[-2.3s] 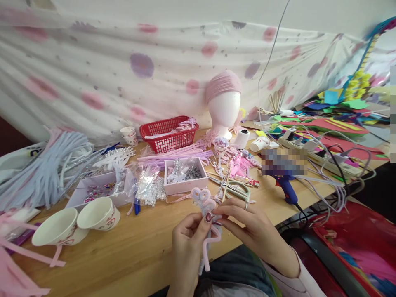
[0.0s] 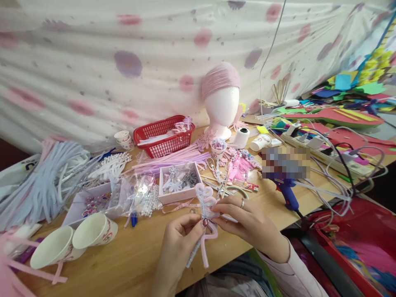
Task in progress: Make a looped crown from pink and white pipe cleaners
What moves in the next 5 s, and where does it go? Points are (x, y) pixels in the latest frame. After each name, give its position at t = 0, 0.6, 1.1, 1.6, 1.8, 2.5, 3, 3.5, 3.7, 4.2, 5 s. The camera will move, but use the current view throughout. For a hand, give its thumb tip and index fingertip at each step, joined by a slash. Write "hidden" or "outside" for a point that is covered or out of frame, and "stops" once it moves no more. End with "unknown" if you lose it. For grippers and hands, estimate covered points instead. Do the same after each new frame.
pink and white looped pipe cleaner piece: (207, 212) (219, 188) (196, 201) (164, 207) (163, 212) (184, 194) (192, 191) (196, 194) (195, 193) (192, 190) (189, 191)
blue hot glue gun: (285, 186) (285, 186) (285, 186) (285, 186) (285, 186) (285, 186) (285, 186) (285, 186) (285, 186) (285, 186) (295, 190)
left hand: (211, 220)/(212, 220) (222, 192)/(224, 200) (202, 205)/(206, 212) (166, 218)/(170, 229) (165, 222)/(172, 230) (185, 201)/(189, 199) (191, 198)/(192, 199) (195, 199)/(198, 204) (197, 196)/(200, 200) (196, 193)/(196, 195) (192, 194)/(192, 201)
right hand: (215, 218)/(211, 211) (226, 189)/(224, 186) (206, 202)/(201, 199) (170, 215)/(164, 209) (167, 217)/(159, 213) (186, 201)/(185, 201) (198, 194)/(197, 196) (204, 199)/(199, 203) (203, 195)/(200, 201) (235, 202)/(235, 209) (276, 184)/(271, 194)

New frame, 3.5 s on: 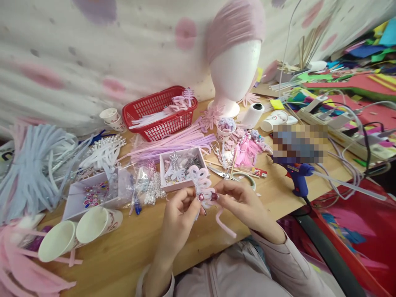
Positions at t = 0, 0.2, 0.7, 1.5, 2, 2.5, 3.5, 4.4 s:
pink and white looped pipe cleaner piece: (203, 188) (202, 189) (199, 185) (194, 185) (197, 189) (200, 192) (192, 196) (179, 211)
blue hot glue gun: (297, 172) (297, 172) (297, 172) (313, 182) (253, 190) (249, 190) (258, 201) (261, 223)
left hand: (203, 195)/(205, 199) (205, 194)/(208, 196) (203, 190)/(203, 189) (199, 192)/(198, 194) (197, 198)/(199, 201) (199, 201)/(202, 201) (190, 203)/(196, 200) (178, 224)/(189, 217)
right hand: (212, 194)/(207, 198) (211, 191)/(207, 196) (245, 196)/(243, 200) (295, 177)/(284, 185) (250, 195)/(242, 199) (245, 194)/(236, 190) (255, 210)/(247, 216) (261, 240)/(242, 231)

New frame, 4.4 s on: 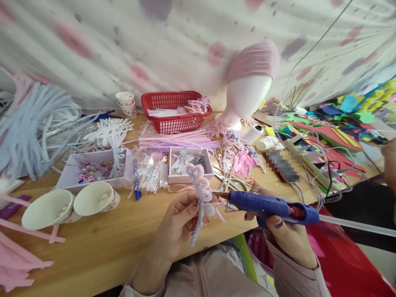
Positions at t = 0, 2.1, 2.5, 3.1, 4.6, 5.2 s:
pink and white looped pipe cleaner piece: (202, 193) (199, 192) (200, 192) (199, 193) (212, 190) (207, 191)
blue hot glue gun: (271, 209) hidden hidden (275, 216) (278, 182) (278, 182)
left hand: (205, 201)/(206, 200) (198, 201)/(197, 201) (197, 202)/(198, 203) (196, 203)/(195, 205) (214, 197)/(208, 202) (206, 198)/(204, 205)

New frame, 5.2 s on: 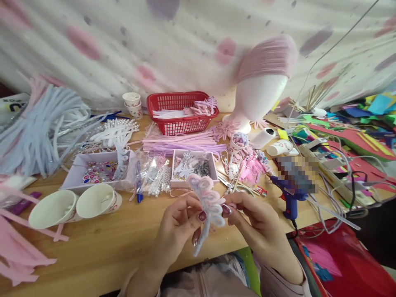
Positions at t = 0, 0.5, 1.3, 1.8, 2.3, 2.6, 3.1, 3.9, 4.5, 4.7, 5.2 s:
pink and white looped pipe cleaner piece: (209, 202) (197, 190) (191, 189) (190, 189) (190, 186) (189, 187) (192, 189) (200, 198) (197, 195) stops
left hand: (207, 211)/(205, 217) (195, 198)/(195, 203) (191, 197)/(189, 201) (192, 197)/(189, 201) (191, 196)/(190, 195) (196, 197)/(194, 197) (197, 198)/(198, 198) (202, 208)/(206, 208) (199, 203)/(202, 205) (201, 205)/(200, 207) (202, 201)/(204, 200)
right hand: (226, 207)/(220, 208) (214, 198)/(212, 206) (205, 195)/(208, 206) (199, 197)/(202, 210) (201, 195)/(204, 210) (203, 198)/(210, 216) (199, 205)/(202, 220) (216, 198)/(211, 199) (213, 197)/(208, 196) (213, 195)/(206, 195) (219, 191)/(214, 191)

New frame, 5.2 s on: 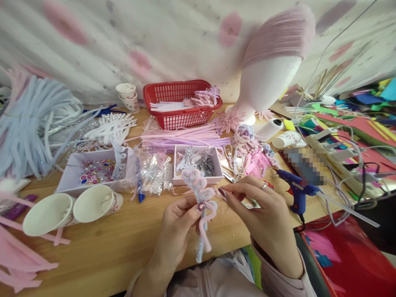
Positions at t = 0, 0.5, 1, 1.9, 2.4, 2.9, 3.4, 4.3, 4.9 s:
pink and white looped pipe cleaner piece: (201, 194) (192, 196) (203, 197) (198, 195) (202, 193) (205, 196) (203, 195) (200, 193) (204, 198)
wooden skewer: (245, 165) (245, 165) (245, 165) (259, 167) hidden (274, 179) (252, 181) (244, 182) (252, 187)
left hand: (209, 202)/(210, 200) (200, 203)/(197, 197) (210, 205)/(205, 201) (201, 200)/(201, 200) (207, 205)/(204, 206) (210, 209)/(206, 210) (208, 208)/(207, 209) (201, 206)/(203, 205) (203, 209)/(207, 209)
right hand: (227, 190)/(221, 190) (277, 180)/(275, 178) (279, 178)/(276, 201) (258, 172)/(252, 174) (280, 197)/(284, 201) (258, 191)/(259, 196) (249, 187)/(247, 194) (240, 185)/(242, 198) (239, 183)/(244, 205)

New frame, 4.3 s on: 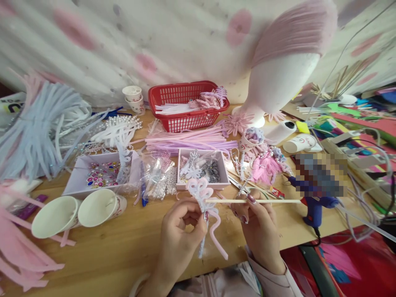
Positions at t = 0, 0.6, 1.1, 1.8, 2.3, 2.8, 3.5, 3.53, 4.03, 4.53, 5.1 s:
pink and white looped pipe cleaner piece: (204, 201) (208, 207) (209, 207) (194, 202) (200, 205) (218, 208) (219, 209) (218, 209) (218, 208) (212, 201) (208, 199)
wooden skewer: (254, 201) (249, 203) (255, 208) (332, 197) (315, 234) (256, 215) (240, 209) (239, 208) (234, 209) (229, 211) (306, 178)
left hand: (204, 216)/(207, 215) (207, 218)/(211, 220) (208, 219)/(211, 220) (195, 213)/(194, 214) (202, 217)/(200, 219) (221, 219)/(217, 221) (220, 223)/(219, 222) (220, 223)/(219, 222) (219, 221)/(221, 222) (213, 215)/(214, 214) (211, 210)/(207, 209)
right hand: (247, 194)/(250, 209) (246, 193)/(251, 217) (253, 191)/(262, 230) (300, 184)/(284, 182) (292, 205)/(290, 204) (279, 212)/(265, 204) (255, 197)/(248, 195) (255, 197)/(248, 194) (250, 192)/(240, 190) (248, 205)/(239, 199) (320, 210)/(309, 194)

